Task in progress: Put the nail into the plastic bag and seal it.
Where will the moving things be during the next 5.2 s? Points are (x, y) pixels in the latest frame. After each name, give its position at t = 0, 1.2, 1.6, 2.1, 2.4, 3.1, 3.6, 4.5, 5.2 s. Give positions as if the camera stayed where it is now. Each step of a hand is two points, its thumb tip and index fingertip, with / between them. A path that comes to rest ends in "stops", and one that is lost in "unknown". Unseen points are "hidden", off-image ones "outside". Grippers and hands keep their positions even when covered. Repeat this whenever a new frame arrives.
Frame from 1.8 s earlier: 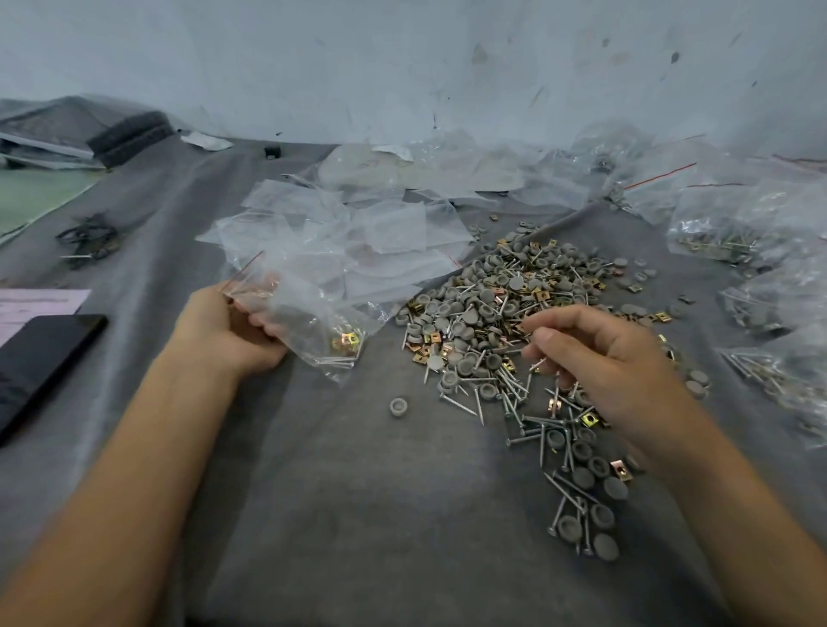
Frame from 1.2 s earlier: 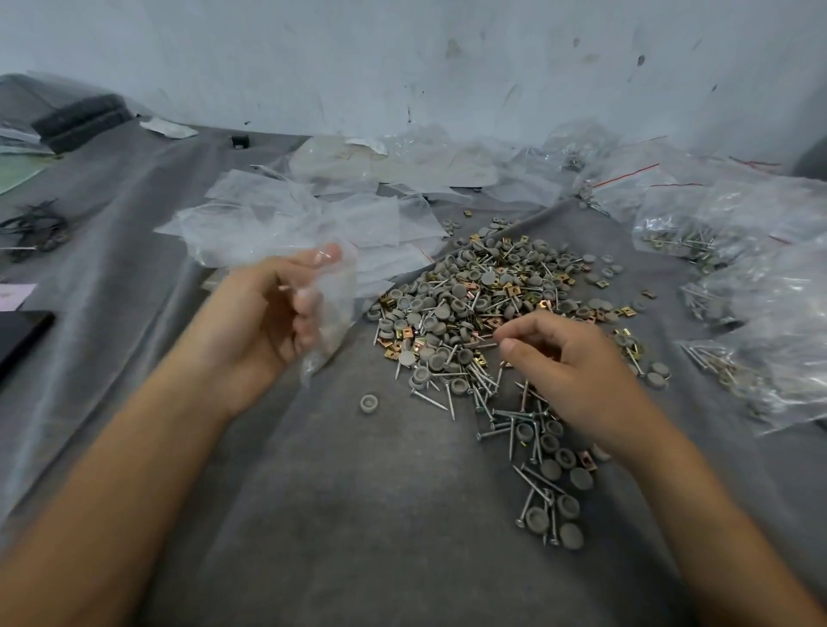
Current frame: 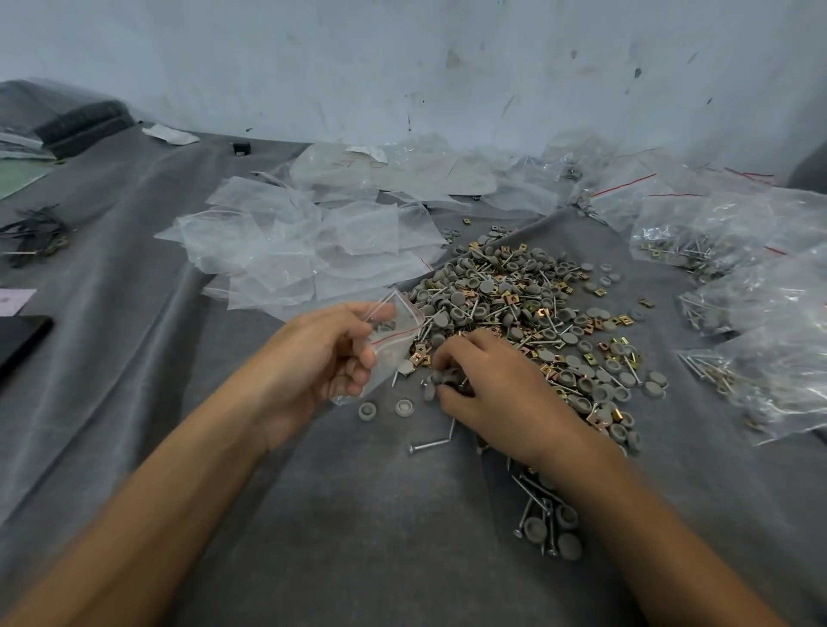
clear zip bag with hardware: (385, 346) (420, 370) (419, 369) (427, 366) (426, 367) (414, 363) stops
left hand: (367, 331)/(398, 312) (409, 356)/(435, 341) (407, 359)/(437, 343) (405, 360)/(437, 344) (404, 360)/(435, 342) (395, 349)/(424, 332) stops
right hand: (436, 383)/(434, 362) (450, 366)/(444, 345) (441, 361)/(441, 342) (453, 352)/(450, 317) (459, 340)/(460, 293) (456, 399)/(457, 372) (456, 403)/(454, 381) (483, 382)/(481, 387) (488, 352)/(480, 355)

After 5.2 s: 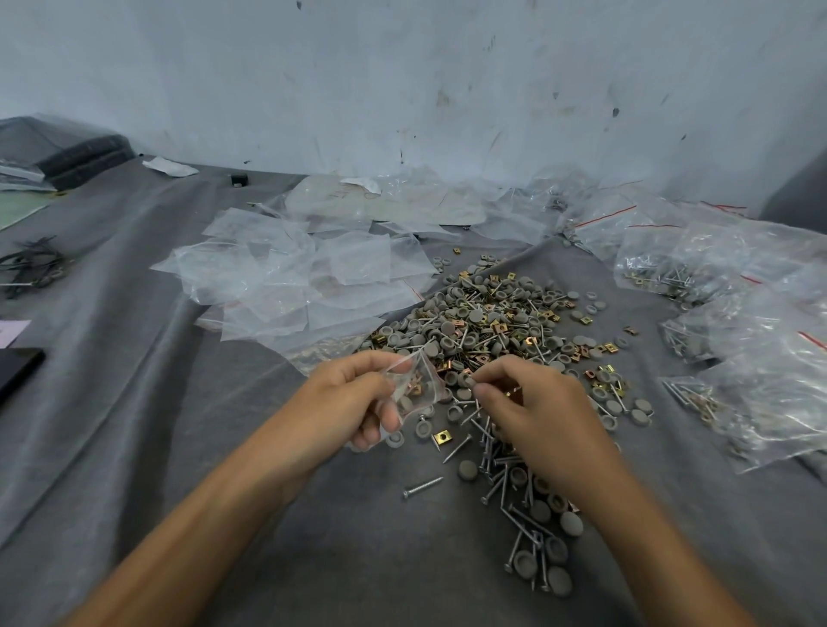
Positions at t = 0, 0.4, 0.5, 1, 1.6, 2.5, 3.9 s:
clear zip bag with hardware: (408, 393) (412, 392) (413, 393) (411, 394) (407, 392) (414, 389) (438, 455)
left hand: (387, 381)/(416, 364) (391, 381)/(417, 366) (393, 381)/(419, 367) (395, 378)/(419, 366) (391, 376)/(416, 364) (430, 435)/(419, 394) (439, 386)/(446, 381)
right hand: (477, 382)/(469, 385) (468, 376)/(464, 376) (454, 382)/(450, 379) (453, 376)/(440, 350) (460, 452)/(470, 445) (446, 382)/(425, 371) (447, 392)/(445, 387)

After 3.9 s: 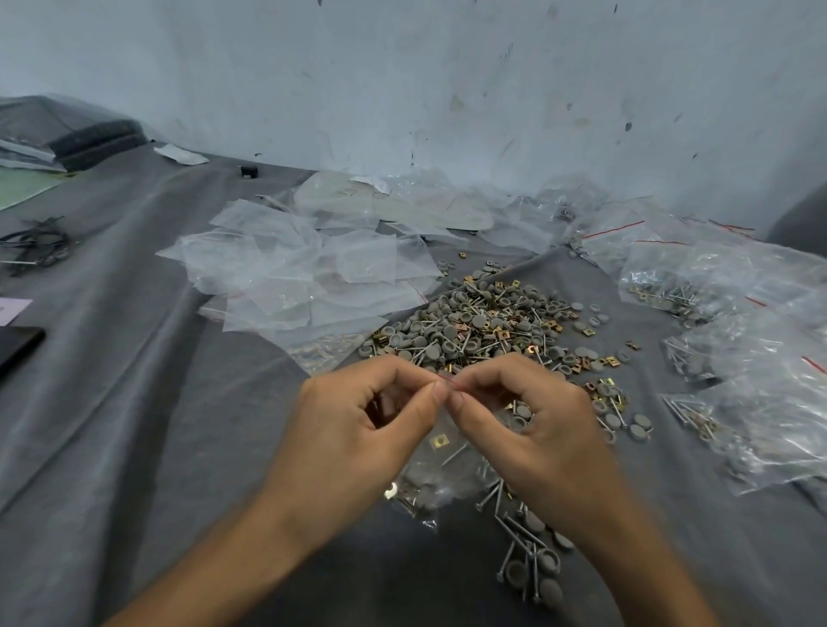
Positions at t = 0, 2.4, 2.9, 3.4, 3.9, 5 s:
clear zip bag with red stripe: hidden hidden hidden (361, 260) (411, 289) (422, 407)
left hand: (442, 390)/(449, 385) (366, 351)/(379, 351) (361, 328)/(369, 323) (347, 263)/(354, 273) (381, 229)/(396, 251) (466, 437)/(448, 367)
right hand: (449, 397)/(447, 391) (592, 338)/(576, 328) (474, 396)/(462, 393) (459, 403)/(449, 400) (518, 337)/(508, 318) (441, 400)/(460, 353)

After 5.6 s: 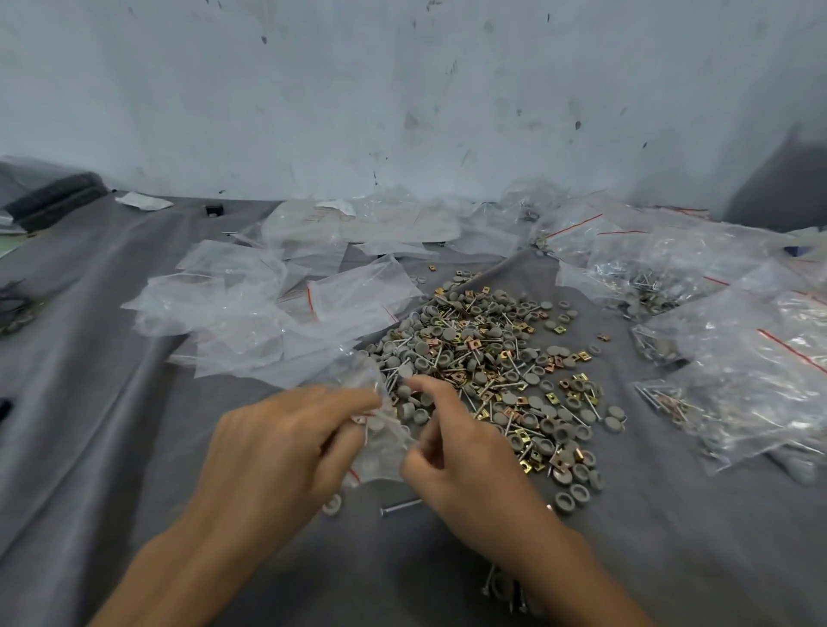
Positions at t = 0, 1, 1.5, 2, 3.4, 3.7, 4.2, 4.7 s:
clear zip bag with red stripe: (368, 427) (363, 442) (354, 441) (361, 445) (369, 433) (370, 433) (372, 435) (380, 450)
long silver nail: (402, 505) (402, 505) (402, 505) (402, 505) (402, 505) (402, 505) (412, 486) hidden
left hand: (352, 422)/(378, 402) (381, 420)/(401, 404) (379, 426)/(394, 409) (372, 426)/(406, 402) (345, 400)/(384, 382) (347, 400)/(386, 382) (352, 406)/(389, 389) (369, 420)/(406, 397)
right hand: (403, 455)/(398, 377) (465, 415)/(470, 419) (462, 419)/(474, 427) (443, 407)/(444, 421) (405, 480)/(415, 488) (405, 474)/(423, 475) (416, 477)/(430, 485) (410, 442)/(422, 456)

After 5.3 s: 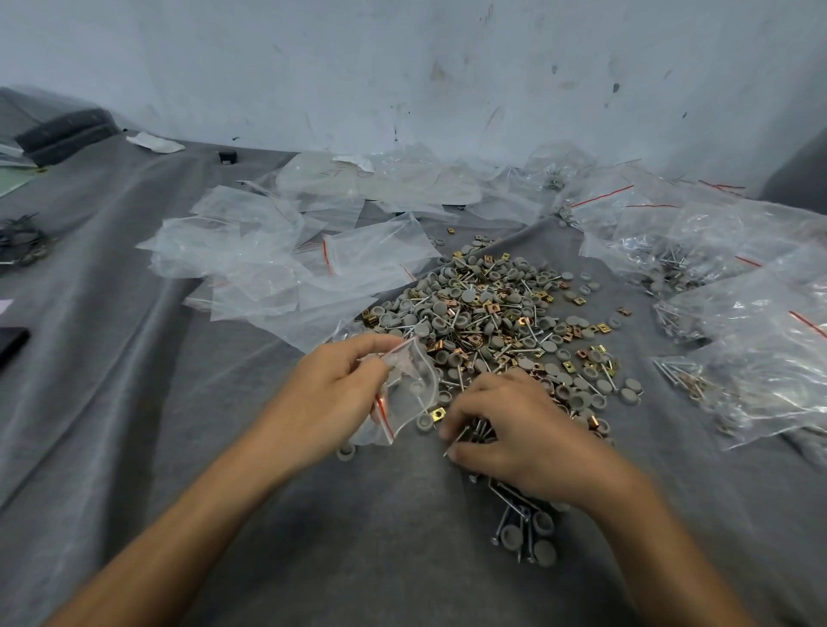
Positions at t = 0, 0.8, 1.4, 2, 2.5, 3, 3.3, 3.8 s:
right hand: (440, 445)/(439, 435) (438, 376)/(423, 361) (476, 400)/(477, 397) (452, 426)/(451, 418) (468, 370)/(455, 367) (439, 380)/(415, 362) (477, 404)/(476, 405) (437, 431)/(454, 422)

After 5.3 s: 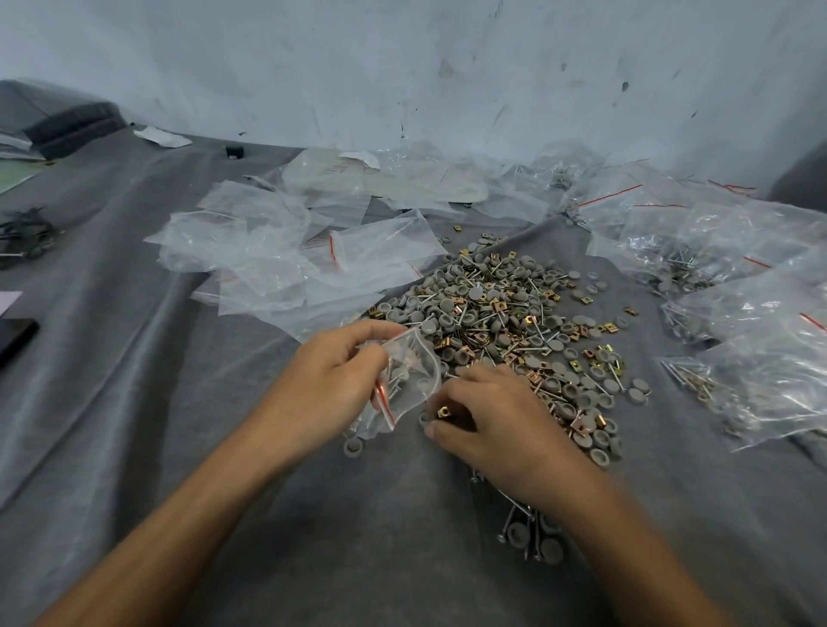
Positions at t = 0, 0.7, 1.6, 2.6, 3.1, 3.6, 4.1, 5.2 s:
right hand: (421, 419)/(426, 411) (459, 387)/(462, 392) (475, 344)/(473, 337) (492, 342)/(484, 320) (456, 362)/(451, 348) (514, 331)/(504, 314) (473, 353)/(475, 337) (457, 349)/(454, 328)

